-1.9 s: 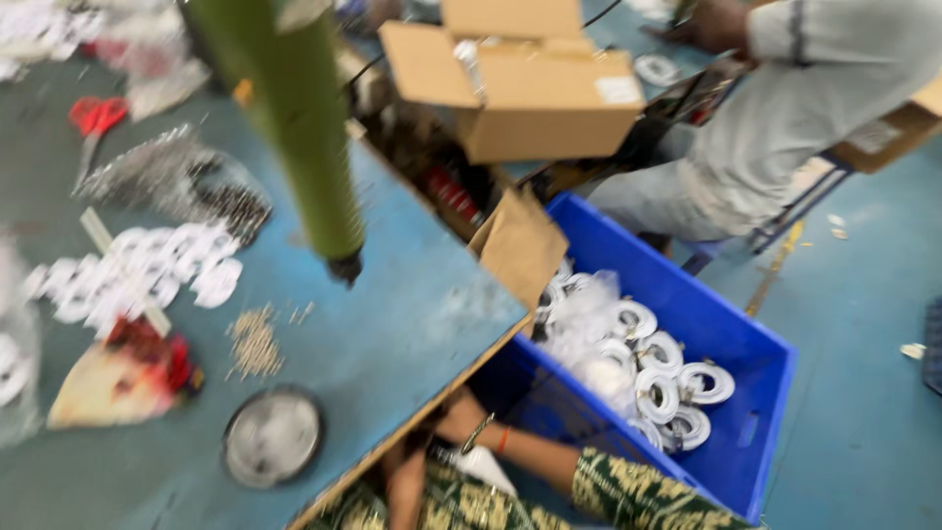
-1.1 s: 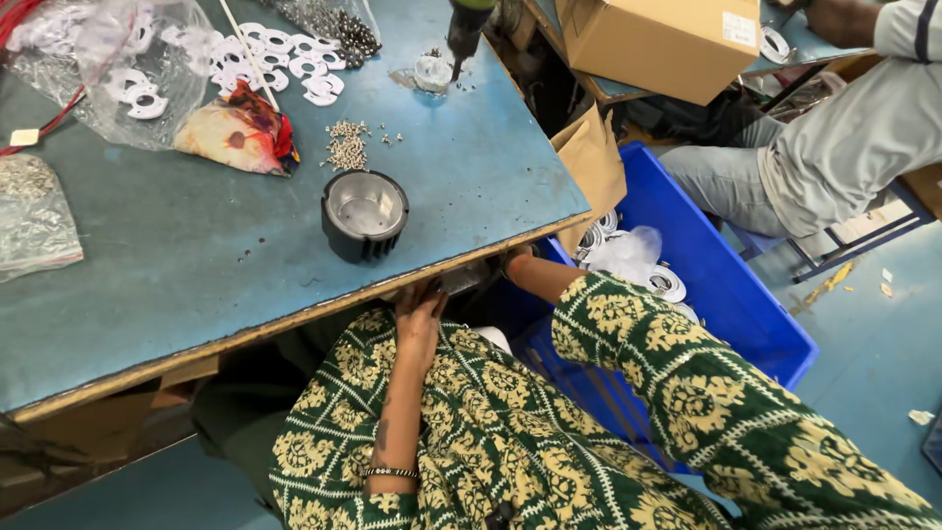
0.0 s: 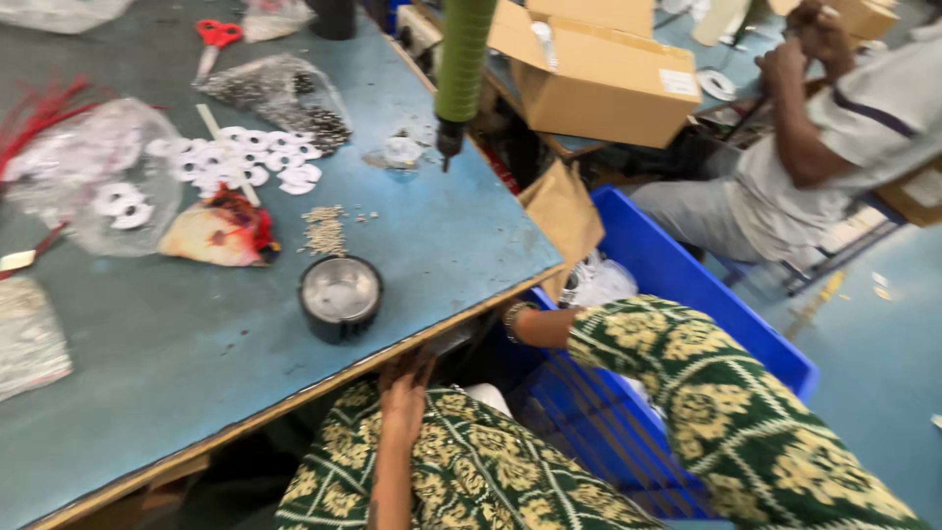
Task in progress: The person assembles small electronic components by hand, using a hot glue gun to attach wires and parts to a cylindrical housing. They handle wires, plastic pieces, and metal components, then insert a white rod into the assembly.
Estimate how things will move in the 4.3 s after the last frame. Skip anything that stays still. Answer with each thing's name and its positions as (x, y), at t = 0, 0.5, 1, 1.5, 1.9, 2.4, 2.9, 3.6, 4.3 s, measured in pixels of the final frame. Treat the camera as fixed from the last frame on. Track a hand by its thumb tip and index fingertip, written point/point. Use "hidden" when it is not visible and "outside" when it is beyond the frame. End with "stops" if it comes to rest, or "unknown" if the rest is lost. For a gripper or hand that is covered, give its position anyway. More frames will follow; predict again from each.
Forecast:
LED chip with red and black wires: (16, 261) (16, 261) (16, 261) (16, 261) (8, 218) outside (2, 102) (242, 222) (251, 234)
white plastic chip holder: hidden hidden hidden hidden hidden (315, 181) (334, 190) (288, 236) (242, 243)
left hand: (414, 369)/(402, 341) (438, 381)/(430, 366) (153, 370)/(155, 347) (13, 277)/(16, 276) outside outside outside (248, 264)/(254, 256) (257, 293)/(249, 276)
right hand: (488, 317)/(484, 307) (510, 340)/(509, 333) (436, 375)/(447, 361) (397, 285)/(388, 265) (352, 218)/(349, 209) (330, 174)/(323, 160) (328, 195)/(333, 187) (307, 233)/(290, 221) (274, 233)/(260, 213)

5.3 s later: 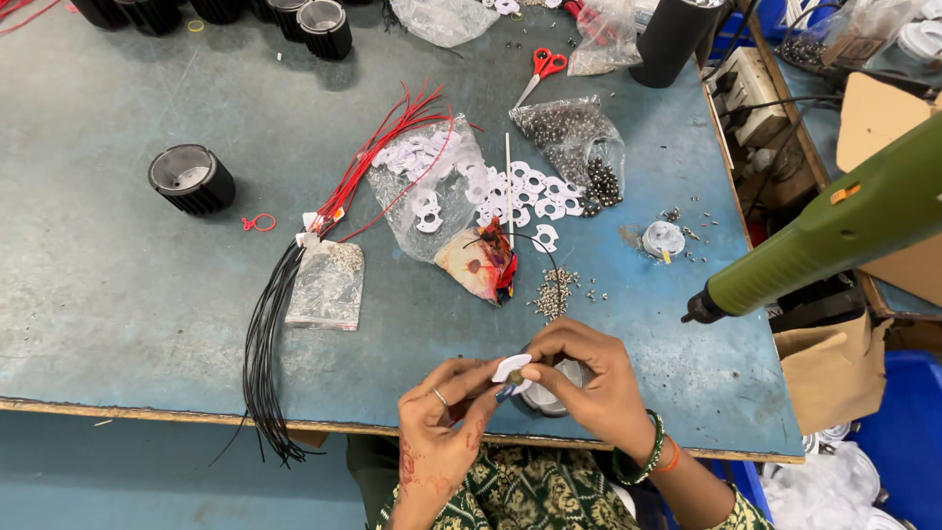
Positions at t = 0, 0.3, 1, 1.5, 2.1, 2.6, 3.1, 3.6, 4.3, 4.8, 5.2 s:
LED chip with red and black wires: (514, 377) (503, 385) (298, 367) (320, 365) (464, 323) (477, 312) (476, 313) (481, 314) (483, 314) (481, 315) (489, 295)
white plastic chip holder: (511, 368) (501, 382) (295, 363) (318, 363) (464, 322) (476, 311) (475, 312) (480, 313) (481, 313) (480, 314) (488, 293)
colourful cloth pouch: (478, 264) (478, 264) (474, 265) (408, 293) stops
small yellow paste applicator: (665, 255) (665, 255) (665, 255) (665, 255) (665, 255) (669, 250) (669, 240) (678, 242) (680, 243) (682, 241) (680, 215)
left hand: (493, 394)/(500, 366) (477, 396)/(485, 381) (288, 385)/(291, 364) (305, 379)/(314, 364) (450, 336)/(450, 321) (466, 325)/(465, 311) (465, 327)/(464, 312) (467, 330)/(466, 315) (469, 329)/(468, 315) (465, 331)/(465, 316) (473, 308)/(477, 299)
right hand: (528, 373)/(530, 364) (516, 377)/(519, 366) (494, 276)/(495, 251) (472, 263)/(459, 254) (661, 210)/(662, 204) (669, 246)/(671, 241) (678, 234)/(672, 230) (677, 237)/(677, 233) (682, 237)/(683, 234) (686, 233)/(685, 231) (695, 216)/(689, 213)

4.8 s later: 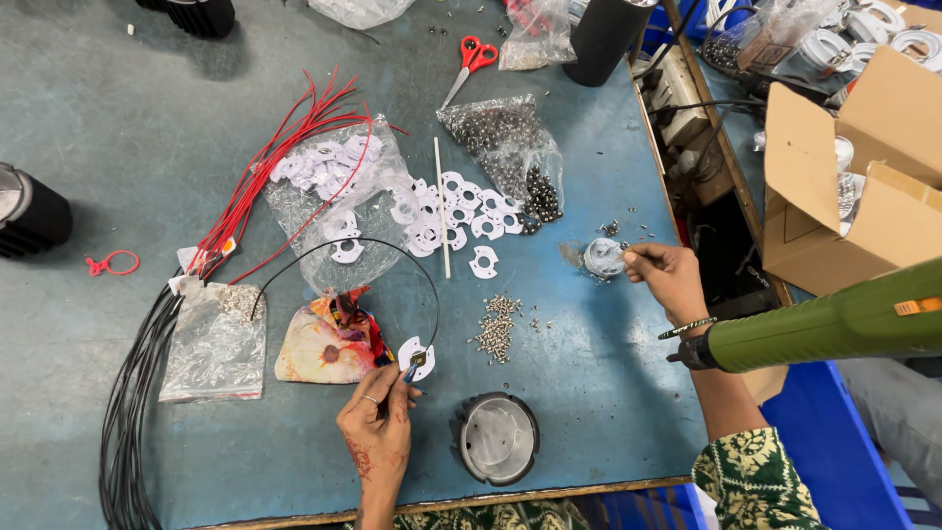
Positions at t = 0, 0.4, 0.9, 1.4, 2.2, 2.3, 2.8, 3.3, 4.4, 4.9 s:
black cylindrical housing: (496, 439) (496, 439) (496, 439) (496, 439) (496, 439) (496, 439) (496, 439) (496, 439) (496, 439) (513, 400)
LED chip with red and black wires: (418, 359) (426, 337) (450, 324) (452, 329) (453, 331) (452, 331) (450, 328) (449, 325) (411, 372) (442, 395)
white plastic chip holder: (417, 359) (425, 335) (450, 324) (452, 329) (453, 330) (452, 330) (448, 330) (448, 327) (409, 372) (441, 395)
small yellow paste applicator: (621, 258) (622, 236) (466, 318) (479, 345) (466, 347) (464, 347) (468, 349) (481, 340) (610, 281) (610, 281)
left hand: (400, 381)/(399, 363) (409, 356)/(413, 342) (438, 338)/(443, 329) (439, 344)/(446, 333) (439, 346)/(447, 333) (438, 346)/(445, 332) (435, 345)/(439, 325) (433, 343)/(439, 326) (383, 395)/(391, 371) (413, 411)/(425, 392)
right hand: (628, 254)/(626, 250) (639, 240)/(632, 236) (495, 312)/(483, 304) (494, 352)/(486, 338) (487, 368)/(479, 355) (487, 367)/(475, 355) (497, 365)/(481, 351) (514, 353)/(505, 343) (536, 433)/(530, 350) (505, 469)/(525, 376)

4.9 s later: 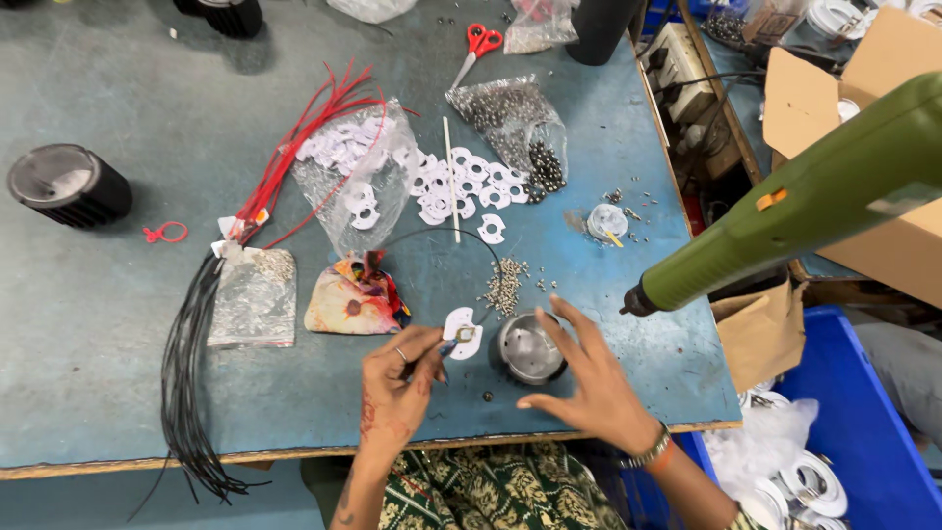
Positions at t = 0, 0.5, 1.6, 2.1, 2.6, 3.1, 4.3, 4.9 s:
LED chip with red and black wires: (464, 334) (436, 361) (554, 474) (541, 342) (532, 343) stops
white plastic chip holder: (462, 334) (433, 358) (555, 476) (541, 343) (532, 344) stops
left hand: (438, 348)/(448, 330) (410, 373)/(417, 355) (488, 466)/(513, 457) (505, 359)/(524, 345) (487, 366)/(510, 348) (505, 368)/(519, 349) (532, 390)/(541, 361) (513, 402)/(524, 369)
right hand: (522, 401)/(538, 314) (455, 363)/(437, 331) (602, 453)/(575, 456) (586, 357)/(557, 339) (576, 352)/(551, 339) (573, 365)/(556, 349) (563, 387)/(550, 355) (557, 385)/(549, 355)

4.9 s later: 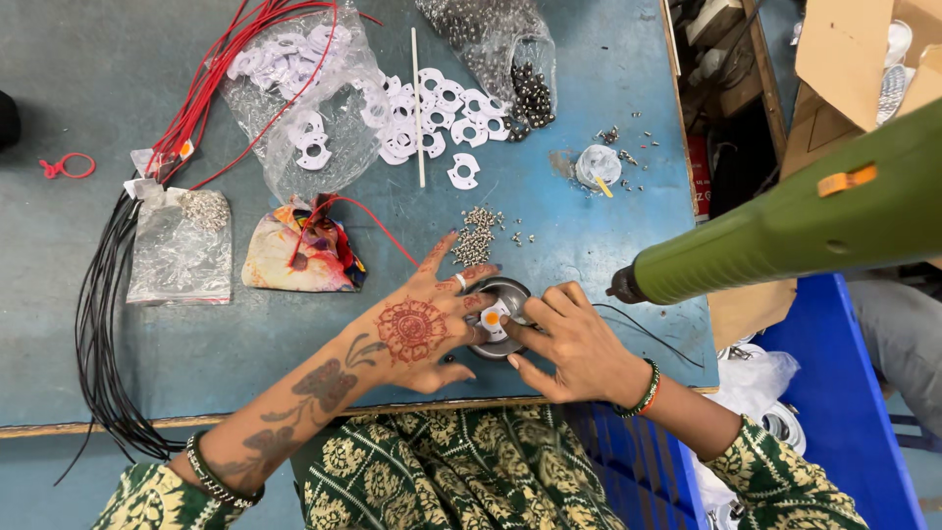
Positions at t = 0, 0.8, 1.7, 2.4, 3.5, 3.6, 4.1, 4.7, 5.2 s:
green electric screwdriver: (795, 221) (795, 221) (795, 221) (795, 221) (795, 221) (795, 221) (857, 150) (872, 146) outside
left hand: (465, 381)/(481, 342) (462, 371)/(482, 341) (462, 369)/(473, 337) (457, 363)/(469, 337) (468, 370)/(488, 345) (470, 370)/(487, 344) (468, 366)/(490, 341) stops
right hand: (515, 363)/(510, 328) (515, 364)/(507, 324) (527, 351)/(516, 324) (534, 339)/(522, 317) (550, 246)/(550, 239) (561, 264)/(562, 255) (595, 289)/(601, 274) (623, 287)/(624, 274) (695, 300)/(701, 234)

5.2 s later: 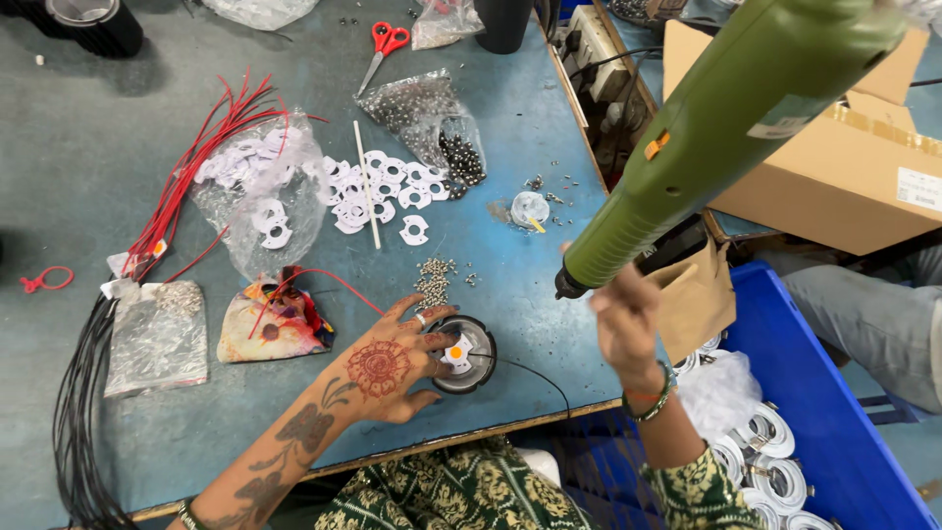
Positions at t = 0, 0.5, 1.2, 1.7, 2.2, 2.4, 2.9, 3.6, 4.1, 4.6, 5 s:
green electric screwdriver: (714, 135) (668, 201) (596, 291) (602, 284) (592, 288) (587, 295) (602, 273) (604, 280) (603, 279) (618, 285) (623, 282)
left hand: (430, 403)/(449, 377) (421, 406)/(432, 387) (420, 399)/(430, 382) (413, 399)/(449, 365) (396, 390)/(431, 376) (406, 379)/(439, 376) (445, 370)/(457, 359) (438, 372)/(425, 372) (439, 371)/(433, 373) (443, 363)/(449, 360) (425, 368)/(448, 371)
right hand: (594, 299)/(587, 246) (675, 262)/(622, 180) (574, 353)/(527, 291) (580, 336)/(538, 275) (569, 338)/(524, 281) (562, 344)/(519, 287) (583, 321)/(537, 268) (585, 326)/(537, 274) (586, 326)/(539, 271) (607, 335)/(548, 275) (588, 345)/(553, 281)

